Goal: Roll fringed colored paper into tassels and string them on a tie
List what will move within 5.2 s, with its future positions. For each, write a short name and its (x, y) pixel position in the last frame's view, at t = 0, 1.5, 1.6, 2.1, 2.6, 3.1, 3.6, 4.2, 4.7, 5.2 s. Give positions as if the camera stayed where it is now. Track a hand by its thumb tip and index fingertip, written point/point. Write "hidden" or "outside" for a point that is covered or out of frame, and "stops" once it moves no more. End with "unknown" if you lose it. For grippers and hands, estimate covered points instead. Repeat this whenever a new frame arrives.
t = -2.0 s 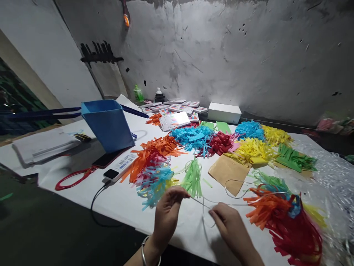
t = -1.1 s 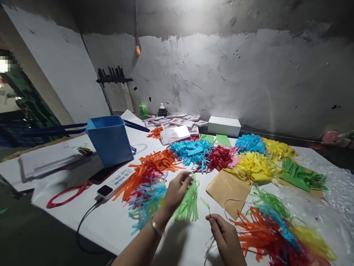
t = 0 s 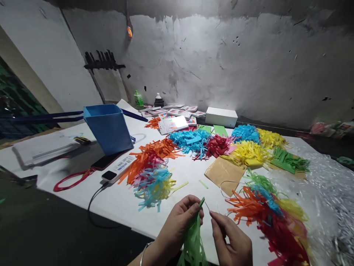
white ribbon tie with needle: (210, 211) (209, 222) (209, 222) (207, 221) (207, 222) (204, 206) (205, 209) (205, 210) (208, 213) (207, 220)
light green paper tassel: (194, 240) (194, 240) (195, 240) (198, 246) (194, 246) (222, 220) (233, 215) stops
yellow paper tassel: (165, 188) (165, 188) (165, 188) (165, 188) (165, 188) (165, 188) (171, 184) (161, 164) (190, 225) (191, 232)
left hand: (201, 204)/(200, 206) (202, 210)/(200, 212) (202, 211)/(201, 213) (207, 223)/(205, 227) (206, 213)/(202, 225) (192, 197)/(191, 205) (180, 181)/(182, 184) (150, 157)/(151, 155) (199, 200)/(199, 198) (202, 205)/(199, 207)
right hand: (213, 222)/(208, 215) (211, 229)/(207, 228) (211, 229)/(207, 229) (208, 223)/(206, 215) (204, 225)/(201, 223) (231, 213)/(230, 204) (205, 212)/(204, 216) (205, 211)/(204, 215) (210, 219)/(206, 220) (209, 225)/(204, 231)

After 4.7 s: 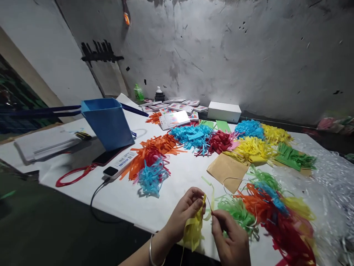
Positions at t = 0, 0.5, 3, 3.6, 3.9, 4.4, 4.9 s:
white ribbon tie with needle: (212, 212) (211, 219) (200, 200) (208, 204) (209, 204) (209, 212) (208, 210)
yellow paper tassel: (194, 225) (197, 232) (207, 214) stops
pink paper tassel: hidden hidden (180, 217) (188, 230) (188, 231) (190, 228) (190, 229)
left hand: (203, 199)/(203, 197) (206, 205)/(202, 206) (193, 191)/(193, 191) (204, 206)/(198, 207) (205, 209)/(204, 212) (201, 204)/(197, 204) (201, 205)/(197, 204)
right hand: (215, 219)/(210, 219) (213, 225)/(208, 231) (202, 209)/(200, 205) (209, 208)/(206, 201) (211, 207)/(207, 204) (209, 216)/(206, 217) (209, 216)/(205, 220)

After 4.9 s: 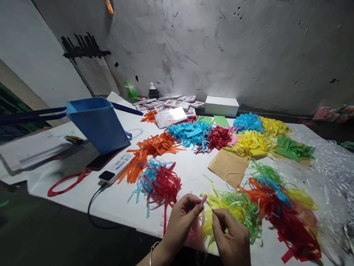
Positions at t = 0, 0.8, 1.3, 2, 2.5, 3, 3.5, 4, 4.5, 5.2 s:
white ribbon tie with needle: (212, 210) (208, 208) (207, 209) (206, 202) (204, 205) (204, 209) (204, 210) (204, 210) (203, 212) (208, 198)
yellow paper tassel: (217, 213) (217, 213) (214, 216) (230, 209) (230, 209) (230, 209) (230, 209) (230, 209) (230, 209) (219, 233)
pink paper tassel: (195, 233) (196, 236) (199, 217) (197, 223) (197, 223) (197, 223) (197, 223) (197, 223) (197, 223) (195, 209)
red paper tassel: (165, 183) (165, 183) (165, 183) (166, 196) (188, 231) (188, 225) (187, 228) (186, 230) (191, 221) (209, 206)
left hand: (205, 205)/(201, 205) (207, 214)/(207, 213) (198, 204)/(198, 211) (178, 193)/(180, 194) (197, 203)/(197, 204) (195, 204)/(195, 208) (194, 204)/(195, 206) (194, 205)/(195, 209) (198, 216)/(202, 219) (184, 191)/(184, 198)
right hand: (214, 216)/(210, 219) (207, 211)/(205, 215) (217, 211)/(215, 198) (210, 210)/(206, 204) (206, 212)/(201, 207) (206, 215)/(201, 214) (205, 217)/(201, 219) (205, 216)/(201, 219) (203, 209)/(202, 205) (223, 204)/(222, 194)

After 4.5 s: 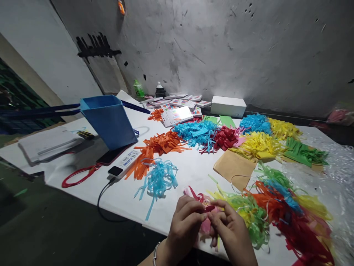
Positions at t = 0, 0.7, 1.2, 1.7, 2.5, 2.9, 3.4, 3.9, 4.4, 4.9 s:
white ribbon tie with needle: (209, 213) (214, 198) (208, 196) (202, 194) (210, 207) (212, 212) (211, 213) (207, 214) (201, 196) hidden
yellow paper tassel: (240, 213) (224, 235) (235, 224) (246, 214) stops
pink paper tassel: (205, 226) (200, 208) (201, 194) (201, 194) (201, 194) (201, 194) (201, 194) (201, 194) hidden hidden
red paper tassel: (199, 222) (216, 207) (216, 196) stops
light blue paper tassel: (159, 178) (159, 178) (160, 179) (177, 203) (192, 221) (194, 226) (194, 225) (194, 230) (214, 200) (214, 195)
left hand: (205, 216)/(208, 220) (190, 190)/(190, 197) (172, 169)/(169, 165) (180, 190)/(180, 192) (190, 204)/(197, 194) (201, 205)/(203, 206) (199, 206)/(201, 206) (205, 214)/(206, 212) (192, 191)/(192, 196) (152, 143)/(150, 141)
right hand: (210, 210)/(208, 205) (229, 205)/(228, 195) unknown

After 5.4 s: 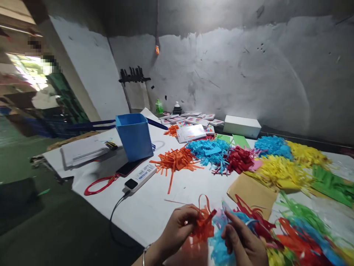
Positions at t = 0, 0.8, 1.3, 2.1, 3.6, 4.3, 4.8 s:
white ribbon tie with needle: hidden (246, 235) (241, 242) (238, 250) (236, 253) stops
orange paper tassel: (201, 225) (207, 234) outside outside outside outside outside
left hand: (196, 223)/(200, 225) (200, 241)/(205, 243) (231, 247)/(232, 254) (226, 240)/(227, 244) (225, 243)/(224, 247) (225, 244)/(224, 244) (226, 245)/(227, 248)

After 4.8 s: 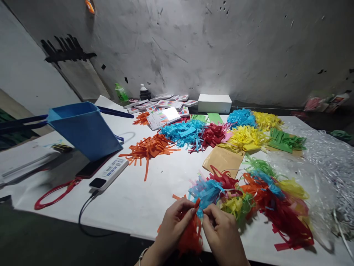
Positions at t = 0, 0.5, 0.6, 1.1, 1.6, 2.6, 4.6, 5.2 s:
white ribbon tie with needle: (202, 211) (204, 211) (204, 211) (204, 215) (198, 214) (172, 175) (220, 215) (195, 217)
light green paper tassel: (244, 205) (244, 205) (244, 205) (244, 205) (244, 205) (253, 192) (254, 189) (254, 189)
yellow paper tassel: (232, 205) (232, 205) (232, 205) (232, 205) (232, 205) (265, 184) (268, 189) (268, 189)
light blue paper tassel: (206, 192) (206, 192) (206, 192) (206, 192) (206, 192) (278, 162) (280, 169) (280, 169)
orange paper tassel: (189, 233) (187, 234) (187, 234) (187, 236) (189, 237) (255, 166) (254, 170) hidden
left hand: (195, 209)/(197, 210) (192, 211)/(198, 207) (192, 211)/(198, 207) (192, 217)/(201, 213) (197, 215)/(199, 215) (114, 160)/(110, 163) (211, 226)/(215, 227) (258, 242)/(251, 243)
right hand: (206, 213)/(204, 223) (206, 214)/(205, 222) (206, 215)/(205, 222) (205, 217)/(204, 227) (199, 216)/(198, 220) (270, 171)/(263, 166) (225, 224)/(226, 231) outside

